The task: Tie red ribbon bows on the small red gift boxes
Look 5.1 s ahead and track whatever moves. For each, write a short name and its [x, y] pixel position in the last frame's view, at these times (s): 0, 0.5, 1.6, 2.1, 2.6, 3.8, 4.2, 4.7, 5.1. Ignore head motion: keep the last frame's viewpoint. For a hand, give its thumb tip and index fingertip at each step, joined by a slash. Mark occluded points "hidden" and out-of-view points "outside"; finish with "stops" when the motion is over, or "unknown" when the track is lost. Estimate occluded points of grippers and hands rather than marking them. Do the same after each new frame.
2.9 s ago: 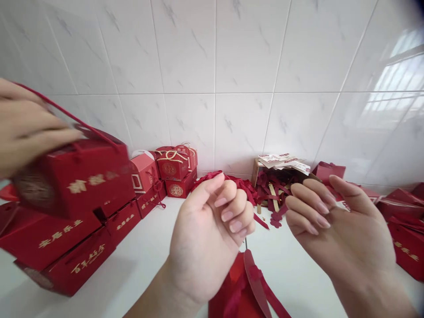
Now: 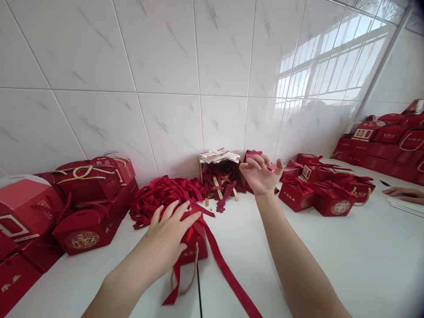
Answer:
small red gift box with rope handle: [189, 238] [185, 228] stops
red satin ribbon: [219, 258] [207, 257] stops
left hand: [176, 245]/[199, 215] [179, 240]/[169, 248] [148, 252]/[137, 221] unknown
right hand: [281, 160]/[269, 168] [309, 172]/[279, 178] [236, 225]/[235, 211] [199, 243]/[201, 239] [166, 253]/[199, 259] [151, 262]/[187, 253] [192, 208]/[193, 245] [180, 255]/[211, 281] [205, 267]/[229, 265]

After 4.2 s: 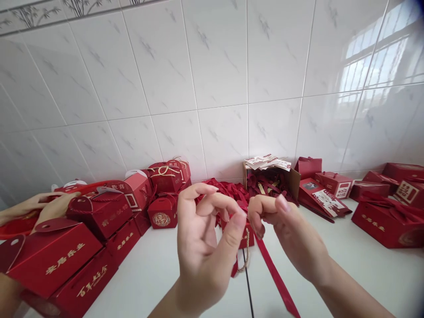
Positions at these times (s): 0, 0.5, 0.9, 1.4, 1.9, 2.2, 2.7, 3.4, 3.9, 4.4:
small red gift box with rope handle: [241, 235] [241, 235] [241, 235] [241, 235] [239, 225] [234, 218] stops
red satin ribbon: [272, 267] [272, 267] [272, 267] [272, 267] [268, 253] [263, 246] stops
left hand: [240, 213]/[220, 197] [260, 242]/[267, 235] [268, 270]/[254, 256] [254, 240]/[261, 225] [234, 224]/[221, 225] [228, 222]/[219, 224] [226, 223]/[216, 227] [226, 225]/[218, 227] [227, 225]/[219, 226] [222, 226]/[212, 228]
right hand: [267, 204]/[264, 238] [269, 239]/[292, 272] [298, 253]/[311, 264] [309, 202]/[320, 220] [374, 186]/[362, 194] [361, 203]/[352, 207] [362, 212]/[357, 208] [353, 210]/[352, 203] [356, 211]/[348, 203] [353, 212]/[346, 205]

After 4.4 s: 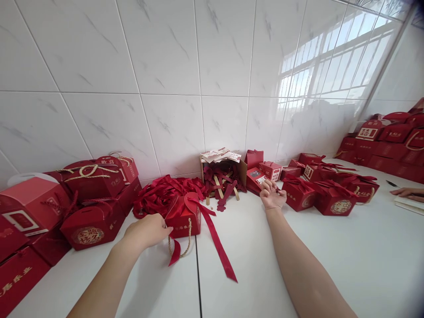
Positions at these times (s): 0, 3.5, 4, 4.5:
right hand: [279, 194]/[276, 189] [288, 156]/[312, 153] [314, 160]/[305, 142] [317, 162]/[328, 150]

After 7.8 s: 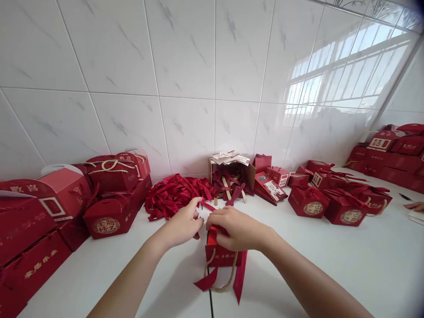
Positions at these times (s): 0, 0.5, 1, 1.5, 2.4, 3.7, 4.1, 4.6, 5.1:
red satin ribbon: [240, 272] [240, 270] [210, 209] [248, 197] [263, 193] [244, 267] [244, 261] [244, 265] [196, 228]
left hand: [206, 217]/[205, 200] [209, 218]/[206, 203] [210, 215]/[207, 202] [206, 220]/[206, 205] [204, 219]/[205, 211] [210, 223]/[208, 214] [210, 222]/[209, 215] [207, 213]/[202, 218] [183, 194]/[174, 181]
right hand: [222, 235]/[212, 237] [215, 229]/[210, 235] [225, 206]/[215, 207] [255, 169]/[258, 166] [292, 157]/[291, 159] [219, 212]/[223, 221] [212, 211]/[218, 222] [213, 208]/[218, 217] unknown

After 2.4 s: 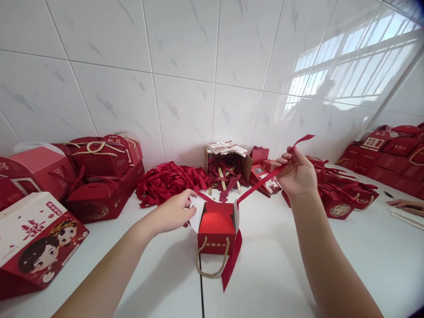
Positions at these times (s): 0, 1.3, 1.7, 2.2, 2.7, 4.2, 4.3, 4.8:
red satin ribbon: [258, 185] [234, 255] [235, 249] [235, 253] [187, 216] [174, 237] [172, 239] [192, 236]
left hand: [197, 207]/[198, 200] [203, 212]/[201, 203] [203, 211]/[202, 204] [200, 201]/[195, 206] [175, 181]/[165, 166] [210, 213]/[193, 217] [209, 216]/[190, 218] [194, 239]/[183, 251]
right hand: [292, 148]/[291, 150] [212, 201]/[216, 210] [206, 200]/[211, 211] [207, 197]/[211, 206] unknown

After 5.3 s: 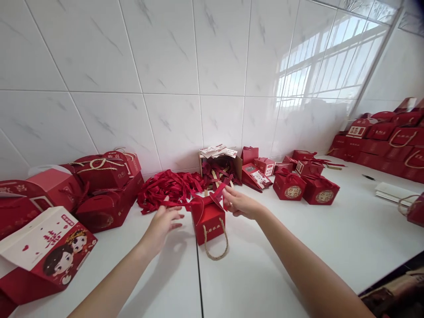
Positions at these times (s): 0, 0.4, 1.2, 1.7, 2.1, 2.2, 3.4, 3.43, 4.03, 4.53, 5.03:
small red gift box with rope handle: [209, 221] [206, 223] [210, 217] [194, 218] [192, 217] [193, 216] [199, 225] [199, 225] [200, 224] [200, 226] [202, 232]
red satin ribbon: [189, 205] [184, 191] [183, 178] [170, 182] [172, 185] [175, 189] [197, 185] [197, 185] [200, 184] [202, 176] [202, 214]
left hand: [182, 214]/[179, 207] [164, 169]/[170, 168] [178, 163]/[177, 160] [151, 155]/[155, 155] [163, 159]/[166, 161] [175, 163]/[177, 169] [197, 179]/[197, 189] [198, 180]/[197, 190] [200, 183]/[201, 189] [193, 188]/[193, 185] [143, 242]/[128, 245]
right hand: [222, 195]/[217, 189] [226, 169]/[225, 168] [237, 151]/[235, 150] [241, 149]/[236, 151] [228, 154]/[223, 158] [221, 159]/[218, 162] [211, 179]/[197, 182] [210, 179]/[197, 182] [206, 185]/[194, 181] [218, 172]/[217, 178] [256, 212]/[258, 215]

